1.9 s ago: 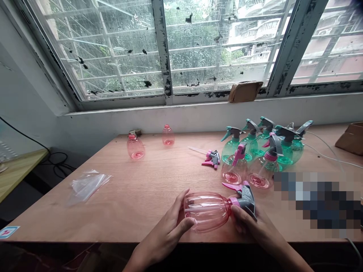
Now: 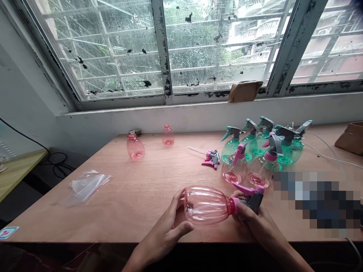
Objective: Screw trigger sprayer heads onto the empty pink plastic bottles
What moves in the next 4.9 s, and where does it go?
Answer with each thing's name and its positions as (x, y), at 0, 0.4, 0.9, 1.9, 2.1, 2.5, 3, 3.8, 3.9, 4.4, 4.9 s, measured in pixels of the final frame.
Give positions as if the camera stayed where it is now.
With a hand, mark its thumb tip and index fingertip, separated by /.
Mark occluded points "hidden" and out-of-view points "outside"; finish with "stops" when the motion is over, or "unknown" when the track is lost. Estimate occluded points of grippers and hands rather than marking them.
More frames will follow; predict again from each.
pink plastic bottle: (207, 206) (207, 211) (208, 212) (204, 128) (205, 126) (216, 141) stops
pink and grey trigger sprayer head: (251, 199) (250, 200) (245, 194) (210, 99) (207, 104) (216, 122) stops
pink plastic bottle: (136, 148) (136, 148) (136, 148) (136, 148) (136, 148) (136, 148) (136, 148) (141, 151) (147, 157) (173, 193) (178, 195)
pink and grey trigger sprayer head: (213, 159) (213, 159) (213, 159) (213, 159) (213, 159) (213, 159) (213, 159) (213, 159) (213, 157) (198, 184) (207, 205)
left hand: (195, 227)/(186, 188) (197, 236)/(188, 192) (202, 239)/(191, 194) (197, 233)/(189, 191) (196, 233)/(189, 193) (196, 235)/(191, 194) (172, 206)/(164, 174) (147, 146)/(146, 144) (151, 151)/(150, 149) (183, 200)/(171, 182) (184, 199)/(175, 183)
right hand: (235, 198)/(232, 203) (235, 200)/(237, 219) (235, 193)/(240, 208) (208, 107)/(212, 112) (208, 113)/(211, 114) (216, 129)/(217, 127) (214, 114)/(217, 104) (196, 177)/(198, 172) (196, 174)/(199, 167) (197, 194)/(193, 180) (212, 200)/(201, 194)

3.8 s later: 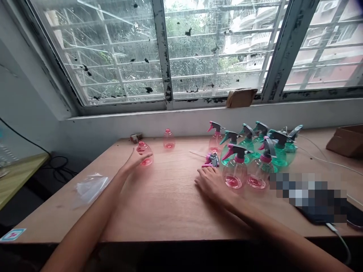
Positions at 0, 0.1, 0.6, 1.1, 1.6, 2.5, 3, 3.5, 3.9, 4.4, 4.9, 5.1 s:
pink plastic bottle: (145, 154) (150, 160) (176, 194) (180, 196) (180, 197) (173, 190) (186, 196) (200, 205) (200, 203) (199, 202) stops
pink and grey trigger sprayer head: (213, 160) (213, 160) (200, 185) (208, 205) (202, 220) (197, 223) (286, 183) (240, 196) (235, 191) stops
left hand: (151, 149)/(149, 147) (154, 154)/(153, 152) (186, 200)/(174, 184) (187, 199)/(178, 185) (189, 209)/(174, 185) (180, 197)/(169, 183) (186, 209)/(177, 182) (196, 223)/(193, 191) (196, 220)/(185, 185) (195, 217)/(185, 185) stops
right hand: (197, 179)/(199, 175) (197, 176)/(200, 169) (198, 195)/(195, 181) (213, 200)/(203, 195) (211, 218)/(194, 203) (211, 218)/(202, 211) (276, 186)/(249, 181) (225, 200)/(226, 210) (228, 195)/(221, 194) (223, 199)/(225, 209) (223, 199)/(219, 193) (221, 200)/(217, 195)

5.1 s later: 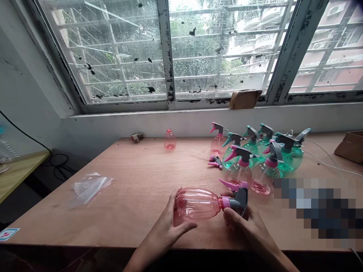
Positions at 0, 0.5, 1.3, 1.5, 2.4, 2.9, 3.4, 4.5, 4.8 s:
pink plastic bottle: (198, 205) (198, 209) (200, 212) (200, 213) (200, 210) (199, 210) (199, 208) (200, 211) (199, 211)
pink and grey trigger sprayer head: (239, 198) (241, 204) (245, 207) (246, 206) (243, 204) stops
left hand: (195, 223)/(183, 187) (183, 204)/(181, 189) (185, 216)/(183, 190) (187, 215)/(183, 190) (195, 231)/(182, 188) (188, 216)/(181, 187) (184, 209)/(183, 190) (195, 233)/(181, 189) (189, 218)/(182, 190)
right hand: (224, 205)/(219, 200) (223, 208)/(220, 205) (224, 209)/(222, 208) (224, 208)/(223, 209) (224, 204)/(223, 209) (223, 205)/(223, 212) (224, 205)/(223, 208) stops

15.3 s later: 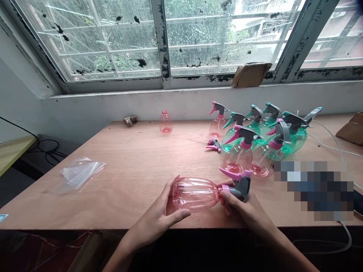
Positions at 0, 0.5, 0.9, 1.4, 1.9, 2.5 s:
left hand: (189, 209)/(180, 175) (188, 210)/(179, 175) (189, 212)/(180, 175) (190, 219)/(181, 174) (184, 203)/(179, 175) (192, 222)/(181, 174)
right hand: (221, 189)/(221, 192) (221, 189)/(220, 192) (221, 190)/(220, 191) (219, 190)/(220, 192) (218, 192)/(218, 195) (219, 192)/(220, 202)

